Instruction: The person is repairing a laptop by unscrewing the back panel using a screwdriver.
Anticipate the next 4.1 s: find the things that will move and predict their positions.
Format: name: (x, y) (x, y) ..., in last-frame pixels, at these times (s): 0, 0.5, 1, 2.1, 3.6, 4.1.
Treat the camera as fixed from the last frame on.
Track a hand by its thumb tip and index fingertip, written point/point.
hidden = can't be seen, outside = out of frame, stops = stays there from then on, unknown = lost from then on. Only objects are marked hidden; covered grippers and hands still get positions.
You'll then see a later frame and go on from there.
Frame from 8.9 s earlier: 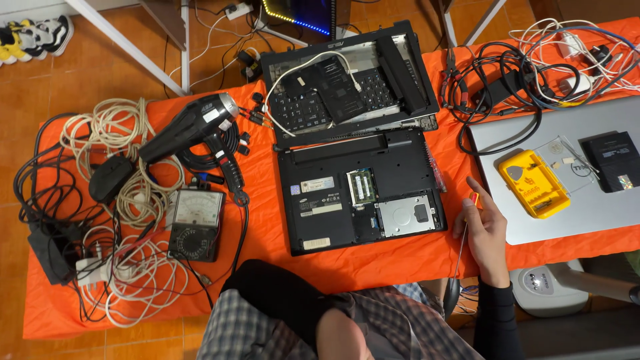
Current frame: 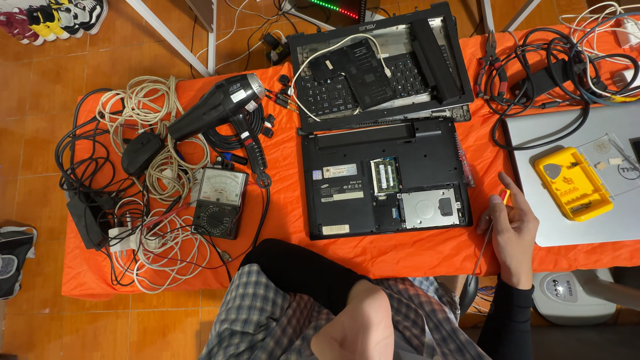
yellow and red handled screwdriver: (495, 220) (489, 222) (483, 226) outside (616, 257) hidden
left hand: outside outside (374, 261)/(375, 265) (366, 259)/(329, 214) (367, 270)/(329, 222) (301, 223)/(273, 196)
right hand: (494, 198)/(500, 175) (489, 200)/(495, 176) (487, 205)/(470, 211) outside (606, 263)/(611, 265) (571, 249)/(554, 239)

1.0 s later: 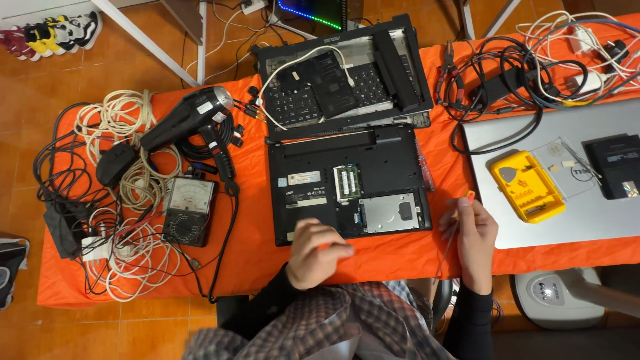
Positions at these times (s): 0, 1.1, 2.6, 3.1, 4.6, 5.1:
yellow and red handled screwdriver: (459, 220) (639, 267) (581, 246) hidden (560, 204) (529, 186)
left hand: (352, 255)/(350, 258) (348, 255)/(311, 212) (349, 265)/(310, 219) (284, 222)/(257, 196) (312, 191)/(305, 167) (391, 253)/(386, 211)
right hand: (463, 200)/(447, 207) outside (572, 252)/(577, 254) (544, 240)/(530, 231) (622, 203)/(589, 201) (580, 176)/(558, 181)

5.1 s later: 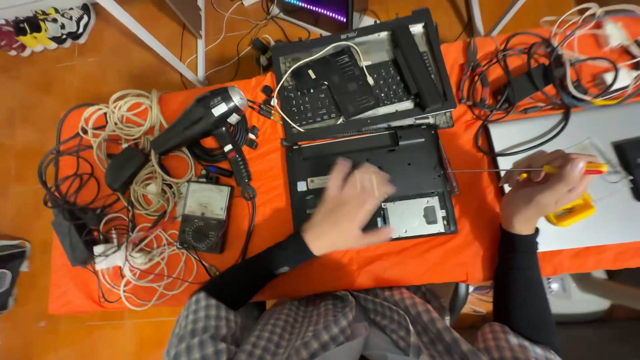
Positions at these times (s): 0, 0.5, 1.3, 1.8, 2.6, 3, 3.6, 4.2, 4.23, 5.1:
yellow and red handled screwdriver: (530, 170) (522, 185) (529, 176) (530, 177) (520, 175) stops
left hand: (390, 229)/(388, 187) (437, 249)/(444, 233) (438, 255)/(444, 220) (438, 252)/(445, 217) (434, 251)/(444, 216) stops
right hand: (583, 162)/(559, 167) (573, 183)/(554, 183) (584, 172)/(555, 175) (587, 170)/(557, 172) (572, 168)/(548, 169) (566, 166)/(544, 170) stops

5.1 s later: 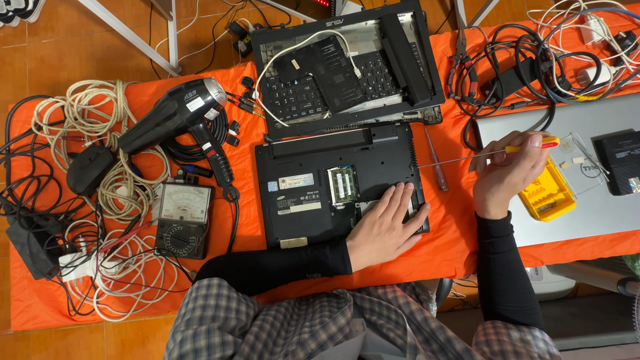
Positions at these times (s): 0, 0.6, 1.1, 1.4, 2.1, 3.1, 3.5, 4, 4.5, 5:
yellow and red handled screwdriver: (493, 152) (494, 154) (496, 155) (497, 148) (492, 151) (487, 165) stops
right hand: (540, 138)/(518, 147) (542, 140)/(518, 150) (545, 137)/(521, 147) (540, 136)/(515, 144) (532, 137)/(511, 146) (528, 152)/(510, 159) (527, 153)/(509, 160) (527, 152)/(509, 159) (525, 153)/(508, 160) (520, 157)/(507, 162)

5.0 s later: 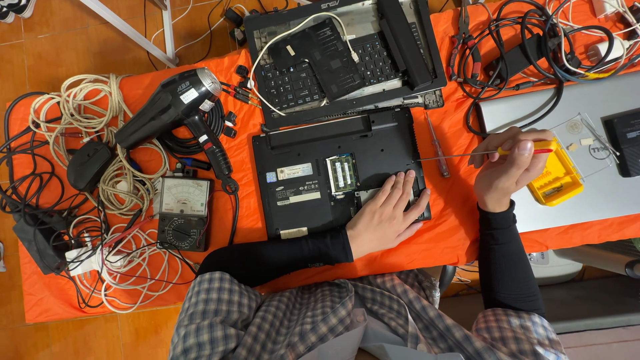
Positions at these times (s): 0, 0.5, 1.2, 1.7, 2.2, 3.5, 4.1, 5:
yellow and red handled screwdriver: (490, 152) (487, 155) (488, 151) (487, 152) (482, 155) (448, 153) (447, 154) (452, 151)
right hand: (528, 142)/(514, 147) (522, 148)/(510, 152) (522, 143)/(510, 145) (524, 147)/(511, 144) (514, 150)/(504, 149) (458, 148)/(472, 128) (454, 150)/(469, 133) (464, 146)/(479, 129)

